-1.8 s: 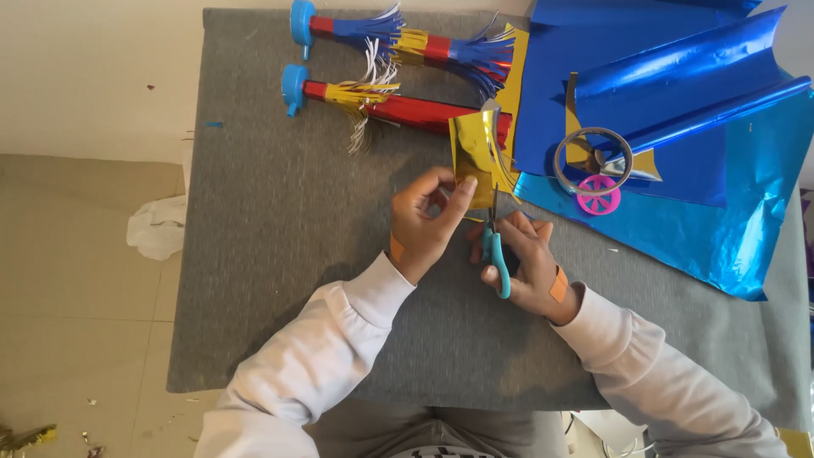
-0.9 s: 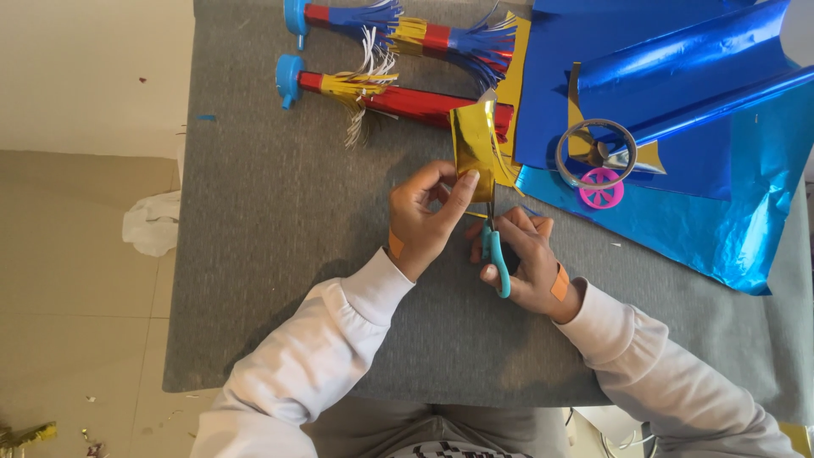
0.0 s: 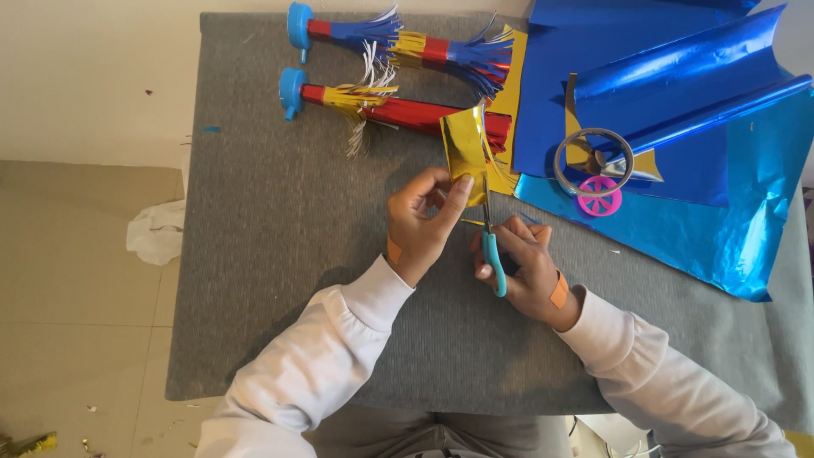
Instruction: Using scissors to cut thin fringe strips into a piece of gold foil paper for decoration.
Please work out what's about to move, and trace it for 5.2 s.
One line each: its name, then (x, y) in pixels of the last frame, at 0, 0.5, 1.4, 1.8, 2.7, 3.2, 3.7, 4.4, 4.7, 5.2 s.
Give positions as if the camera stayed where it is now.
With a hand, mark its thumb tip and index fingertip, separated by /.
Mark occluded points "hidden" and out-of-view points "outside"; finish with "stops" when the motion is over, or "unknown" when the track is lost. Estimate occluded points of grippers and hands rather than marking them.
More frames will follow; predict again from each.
gold foil paper piece: (467, 153) (470, 154) (476, 160) (475, 161) (486, 172) (477, 179) (486, 186) stops
teal-handled scissors: (488, 238) (489, 237) (492, 236) (492, 237) (497, 233) (491, 237) (498, 240) (495, 237) (505, 236) (504, 233)
left hand: (469, 180)/(466, 187) (470, 181)/(468, 188) (475, 184)/(472, 194) (475, 187)/(470, 196) (484, 196)/(476, 204) (467, 184)/(465, 199) (483, 195)/(475, 211) (476, 193)/(471, 209) (487, 202)/(479, 219) (487, 201)/(478, 217)
right hand: (473, 279)/(476, 253) (476, 278)/(475, 251) (474, 275)/(482, 250) (475, 276)/(483, 249) (479, 272)/(483, 251) (471, 275)/(474, 249) (484, 277)/(479, 256) (478, 276)/(484, 255) (488, 272)/(488, 255) (486, 265)/(488, 242)

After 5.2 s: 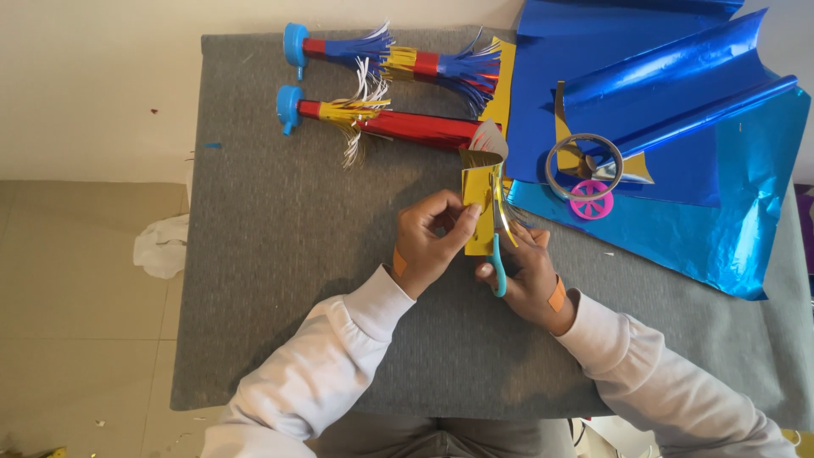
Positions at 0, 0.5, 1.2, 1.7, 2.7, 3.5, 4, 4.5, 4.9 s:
gold foil paper piece: (482, 193) (489, 195) (489, 195) (500, 187) (465, 160) (465, 158) (467, 155) (478, 168) (474, 168)
teal-handled scissors: (496, 238) (504, 236) (502, 235) (511, 224) (482, 248) (481, 242) (482, 239) stops
left hand: (478, 208)/(470, 223) (483, 215)/(476, 229) (483, 215)/(476, 226) (492, 222)/(487, 229) (466, 191)/(461, 202) (466, 188)/(463, 195) (463, 183)/(462, 185) (475, 197)/(469, 194) (471, 195)/(468, 193)
right hand: (479, 270)/(481, 248) (493, 268)/(486, 251) (487, 260)/(482, 242) (492, 254)/(496, 250) (467, 293)/(467, 259) (471, 286)/(471, 257) stops

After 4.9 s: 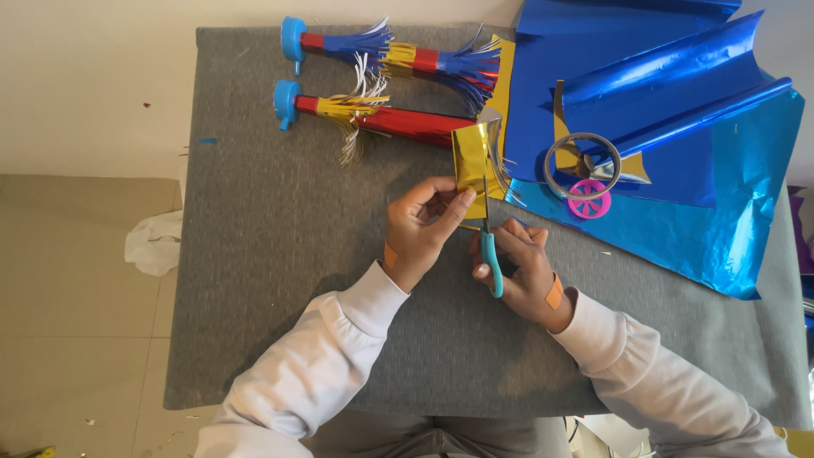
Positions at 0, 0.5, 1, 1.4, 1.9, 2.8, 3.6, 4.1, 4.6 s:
gold foil paper piece: (474, 165) (479, 173) (482, 176) (475, 180) (479, 190) (481, 192) (485, 192) (486, 193) (487, 184)
left hand: (471, 193)/(468, 190) (477, 197)/(472, 195) (481, 202)/(476, 197) (465, 189)/(465, 188) (472, 199)/(469, 206) (477, 202)/(473, 209) (480, 206)/(476, 215) stops
right hand: (471, 278)/(475, 255) (471, 275)/(477, 253) (476, 271)/(480, 252) (471, 274)/(476, 251) (478, 279)/(480, 258) (480, 270)/(483, 251) (482, 266)/(483, 249) (481, 264)/(486, 255) (478, 270)/(479, 250)

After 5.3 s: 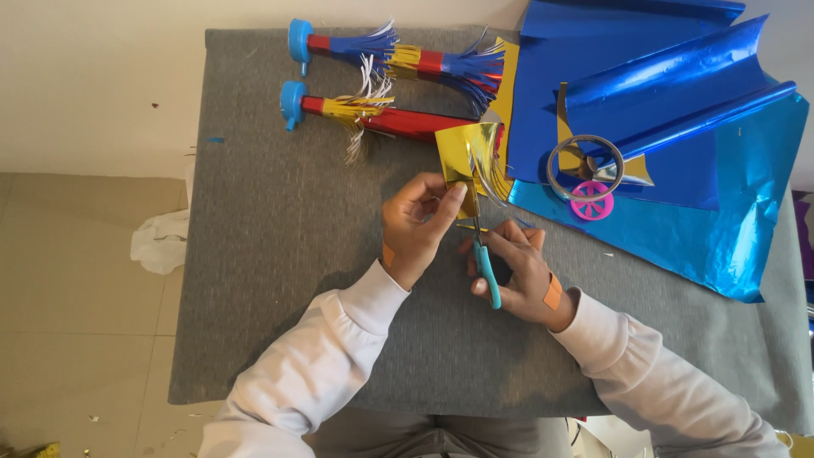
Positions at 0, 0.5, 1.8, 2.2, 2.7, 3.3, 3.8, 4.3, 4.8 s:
gold foil paper piece: (468, 163) (467, 162) (462, 164) (466, 169) (465, 168) (479, 175) (478, 176) (476, 183) (477, 183)
left hand: (462, 188)/(462, 191) (466, 184)/(465, 188) (468, 186)/(465, 182) (473, 193)/(469, 188) (474, 191)/(467, 177) (484, 201)/(476, 182) (484, 203)/(477, 181) (472, 196)/(466, 198) (473, 195)/(468, 199)
right hand: (471, 295)/(464, 257) (467, 289)/(463, 252) (470, 284)/(470, 254) (474, 284)/(472, 254) (471, 280)/(473, 253) stops

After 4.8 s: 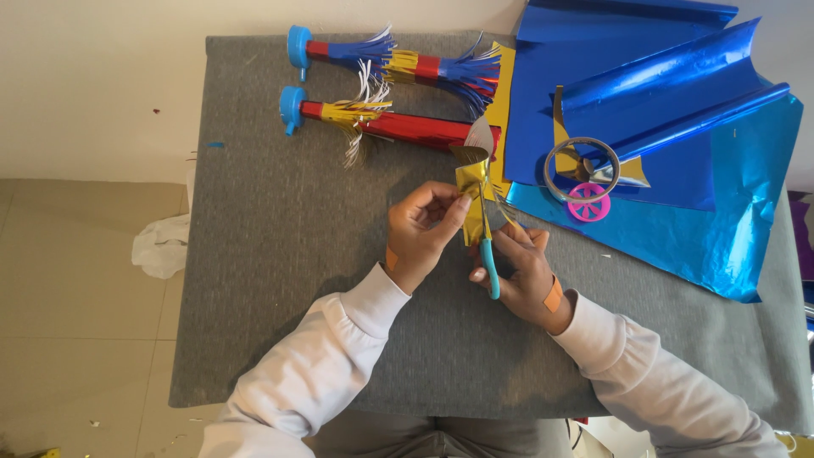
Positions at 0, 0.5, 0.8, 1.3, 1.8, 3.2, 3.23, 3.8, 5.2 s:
gold foil paper piece: (474, 186) (482, 190) (484, 190) (484, 191) (493, 186) (465, 160) (465, 160) (462, 159) (469, 171)
teal-handled scissors: (486, 242) (494, 239) (495, 238) (492, 237) (503, 228) (477, 248) (477, 248) (477, 245) (482, 241)
left hand: (471, 198)/(466, 201) (482, 210)/(477, 212) (480, 209)/(475, 212) (480, 208)/(477, 211) (489, 214)/(485, 212) (457, 188)/(455, 188) (456, 188)/(454, 189) (455, 188)/(454, 189) (468, 195)/(464, 199)
right hand: (467, 279)/(476, 261) (478, 275)/(485, 256) (477, 278)/(486, 255) (476, 269)/(485, 257) (483, 260)/(491, 245) (464, 292)/(460, 253) (465, 292)/(461, 253) (463, 289)/(464, 253) (469, 283)/(473, 257)

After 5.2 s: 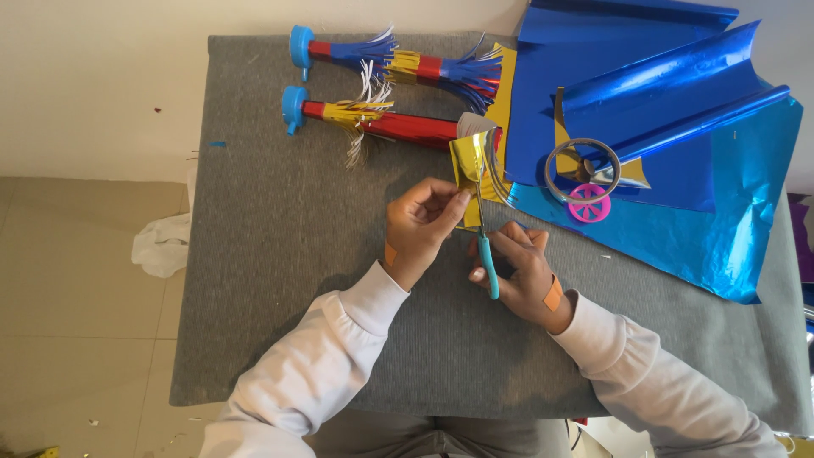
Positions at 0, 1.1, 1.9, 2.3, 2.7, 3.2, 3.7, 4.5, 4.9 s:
gold foil paper piece: (471, 170) (480, 179) (473, 185) (476, 187) (476, 186) (481, 190) (480, 190) (489, 187) (489, 183)
teal-handled scissors: (483, 240) (489, 238) (485, 243) (487, 243) (486, 241) (491, 241) (491, 239) (504, 230) (503, 230)
left hand: (470, 194)/(466, 198) (478, 204)/(474, 209) (468, 196)/(465, 202) (474, 200)/(470, 207) (470, 198)/(467, 207) (480, 210)/(474, 216) (477, 208)/(472, 215) (485, 210)/(484, 215) (489, 216)/(486, 219)
right hand: (470, 282)/(474, 256) (474, 276)/(478, 258) (472, 280)/(478, 256) (473, 281)/(477, 252) (474, 275)/(478, 252) (481, 276)/(485, 248) (480, 274)/(487, 250) (486, 259)/(493, 248) (482, 264)/(488, 242)

